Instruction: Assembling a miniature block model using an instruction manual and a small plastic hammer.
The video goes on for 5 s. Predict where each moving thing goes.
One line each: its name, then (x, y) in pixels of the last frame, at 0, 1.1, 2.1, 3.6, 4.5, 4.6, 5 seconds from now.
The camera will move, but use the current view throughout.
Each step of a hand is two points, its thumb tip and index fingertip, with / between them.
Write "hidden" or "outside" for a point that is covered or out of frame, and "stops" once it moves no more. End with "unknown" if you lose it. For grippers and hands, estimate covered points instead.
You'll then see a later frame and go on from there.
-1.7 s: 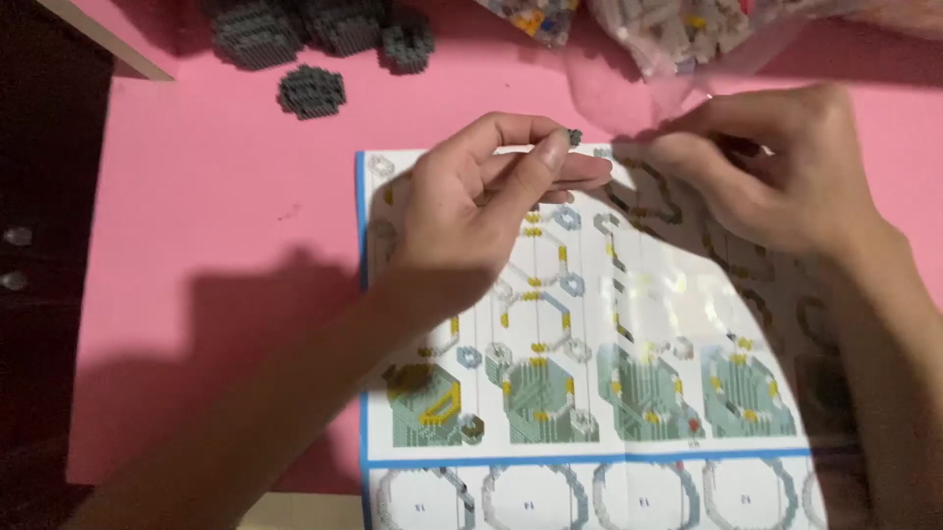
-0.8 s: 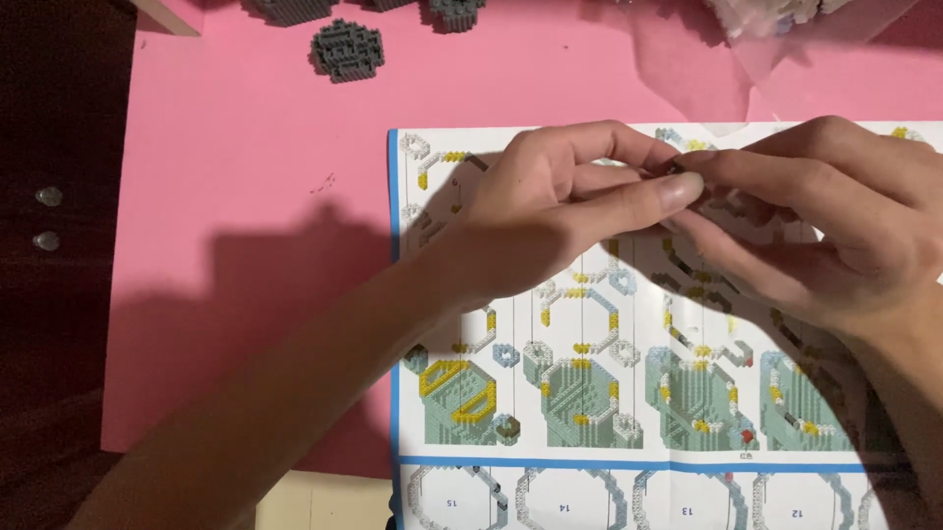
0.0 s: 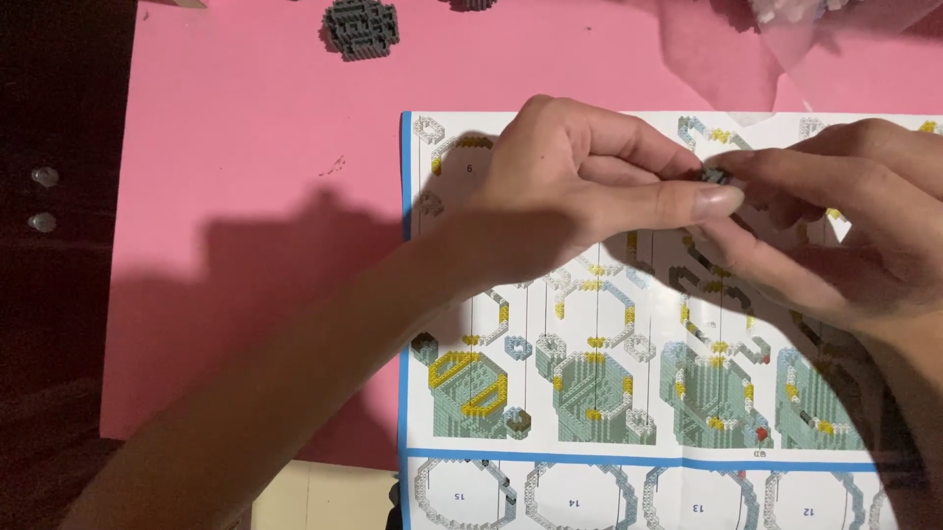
small gray block cluster: (715, 177) (705, 174) (714, 205) (713, 224) hidden hidden hidden
left hand: (723, 210)/(722, 185) (715, 197)/(728, 196) (710, 179)/(719, 193) (697, 99)/(712, 212) (749, 200)/(732, 218) (747, 212)/(737, 211) (730, 304)/(737, 274)
right hand: (695, 209)/(734, 152) (699, 205)/(716, 154) (698, 243)/(733, 173) (685, 274)/(731, 172) (718, 229)/(725, 157) (754, 228)/(730, 158) outside

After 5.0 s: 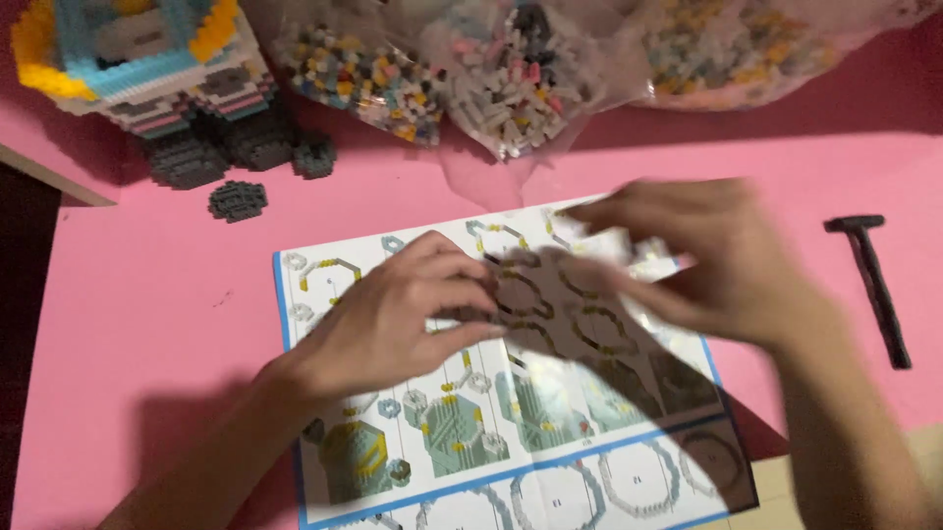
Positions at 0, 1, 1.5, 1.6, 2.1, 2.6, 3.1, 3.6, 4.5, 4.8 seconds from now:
small dark gray block cluster: (754, 304) (754, 304) hidden hidden hidden hidden hidden hidden (481, 234) (476, 250)
tiny black brick: hidden hidden hidden hidden hidden hidden (656, 335) (615, 303) (533, 242) (520, 271)
left hand: (492, 335)/(498, 315) (558, 328)/(556, 278) (723, 273)/(737, 298) (759, 287)/(732, 303) (780, 301)/(788, 318) (782, 292)/(793, 321) (655, 227)/(658, 230) (641, 313)/(642, 318) (482, 253)/(503, 230) (476, 263)/(489, 246)
right hand: (577, 275)/(565, 234) (819, 282)/(834, 272) (937, 381)/(906, 385) outside/(910, 420) (915, 380)/(875, 412) (860, 350)/(848, 354) (867, 353)/(887, 366) (855, 342)/(881, 350) (522, 257)/(525, 230) (516, 269)/(516, 254)

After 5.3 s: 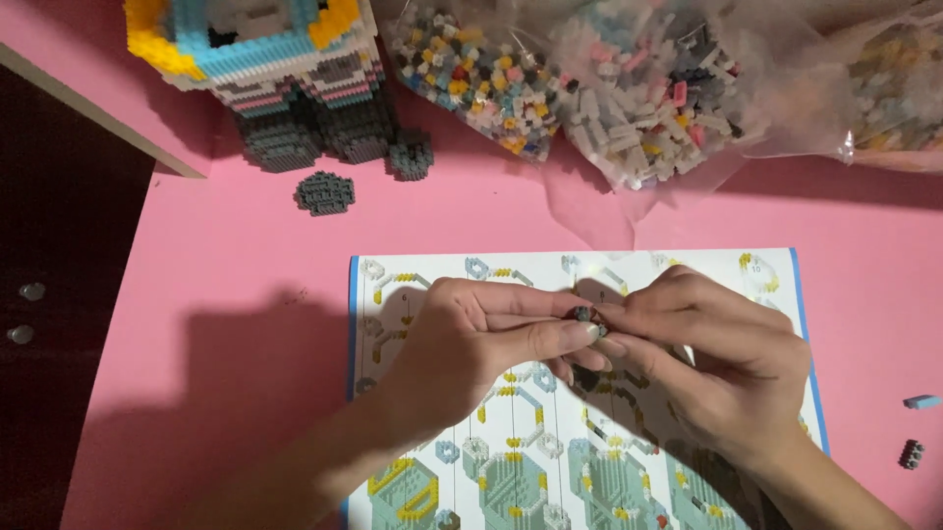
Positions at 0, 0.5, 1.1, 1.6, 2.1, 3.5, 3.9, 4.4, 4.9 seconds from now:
small dark gray block cluster: (582, 315) (585, 326) (603, 356) (608, 362) (606, 361) (601, 358) (599, 364) (599, 371) (592, 370)
tiny black brick: (600, 330) (615, 347) (615, 372) hidden hidden hidden hidden hidden hidden
left hand: (585, 340)/(599, 313) (585, 348)/(594, 328) (575, 363)/(586, 345) (579, 376)/(588, 357) (580, 380)/(590, 358) (583, 383)/(580, 365) (580, 380)/(581, 363) (582, 387)/(588, 381) (578, 385)/(583, 379)
right hand: (605, 344)/(607, 311) (627, 356)/(633, 337) (638, 385)/(637, 356) (635, 378)/(637, 353) (635, 377)/(635, 352) (623, 377)/(633, 344) (620, 383)/(626, 355) (618, 394)/(625, 362) (608, 396)/(611, 362)

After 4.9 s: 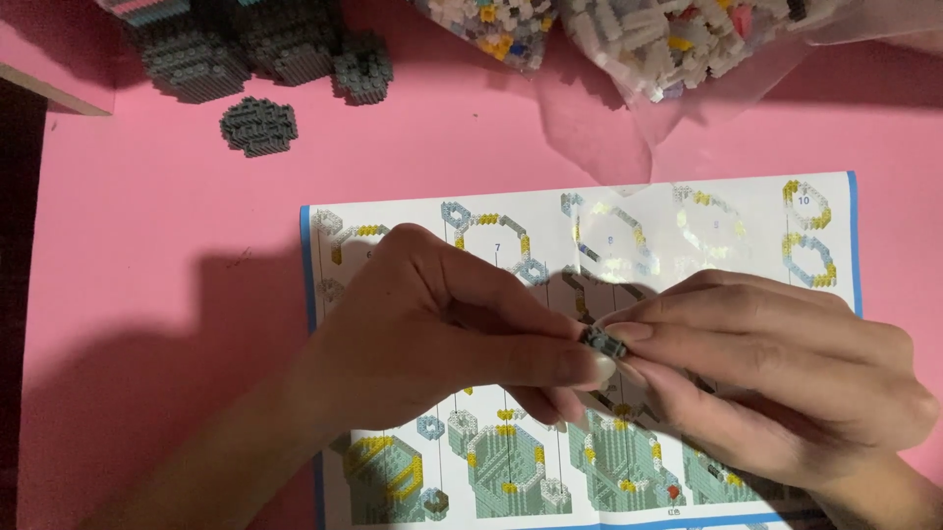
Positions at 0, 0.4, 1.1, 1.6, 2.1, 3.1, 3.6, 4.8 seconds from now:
small dark gray block cluster: (603, 343) (577, 331) (589, 331) (588, 329) (586, 332) (585, 334) (573, 324) (571, 297)
left hand: (585, 370)/(591, 358) (566, 355)/(567, 345) (568, 361)/(574, 316) (572, 355)/(572, 327) (575, 359)/(575, 334) (571, 362)/(572, 338) (570, 344)/(565, 332) (568, 322)/(562, 312)
right hand: (623, 371)/(627, 329) (606, 369)/(609, 332) (623, 362)/(619, 322) (615, 364)/(613, 320) (616, 363)/(617, 326) (611, 368)/(614, 327) (606, 367)/(604, 328) (591, 331)/(596, 295)

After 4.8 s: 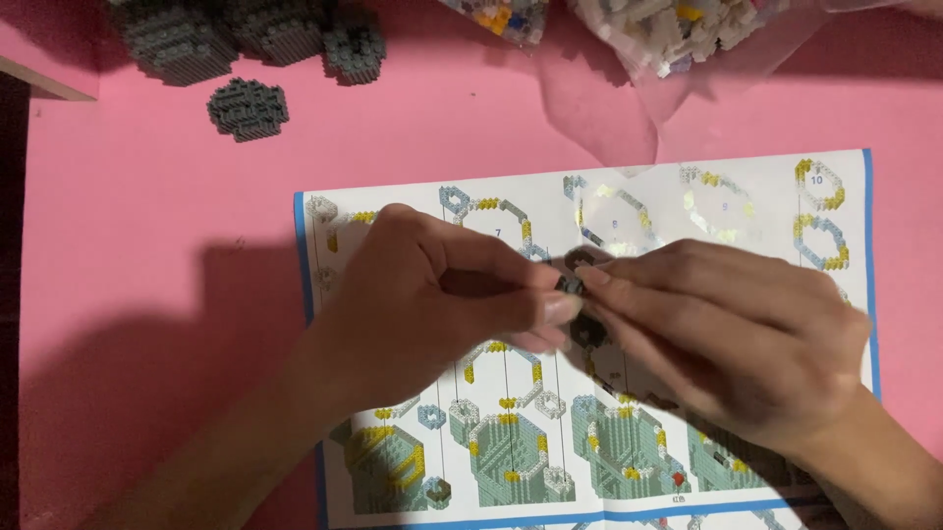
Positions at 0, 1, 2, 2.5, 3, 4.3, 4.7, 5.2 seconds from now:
small dark gray block cluster: (570, 284) (596, 280) (616, 331) (629, 341) (639, 372) stops
left hand: (568, 309)/(561, 300) (591, 308)/(603, 293) (614, 380)/(583, 309) (633, 359)/(626, 336) (629, 399)/(641, 340) (632, 408)/(629, 271) (632, 409)/(630, 275) (626, 400)/(637, 288)
right hand: (592, 319)/(596, 281) (618, 281)/(609, 267) unknown

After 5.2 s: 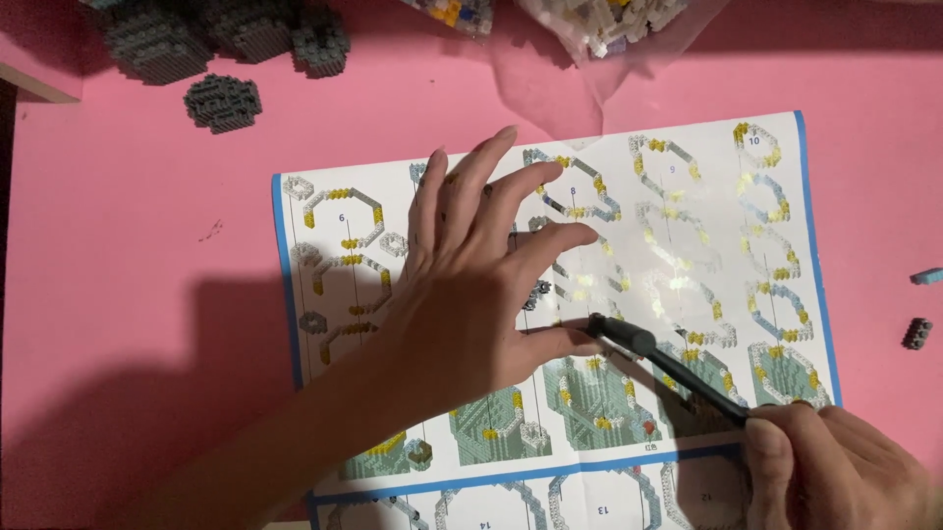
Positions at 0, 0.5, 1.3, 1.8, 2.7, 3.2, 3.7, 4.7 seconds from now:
small gray block cluster: (538, 294) (538, 294) (538, 294) (538, 294) (523, 304) (528, 311) (540, 356) (540, 369)
small dark gray block cluster: (595, 324) (597, 322) (597, 322) (593, 326) (624, 348) (640, 359) (609, 373) (563, 424)
small black plastic hammer: (681, 372) (752, 377) hidden hidden hidden hidden hidden hidden
left hand: (589, 348)/(588, 237) (592, 356)/(587, 236) (594, 352)/(604, 283) (600, 344)/(601, 322) (518, 326)/(517, 279) (527, 336)/(540, 299) (534, 360)/(560, 347) (520, 349)/(554, 355)
right hand: (778, 413)/(751, 442) (831, 433)/(789, 467) unknown

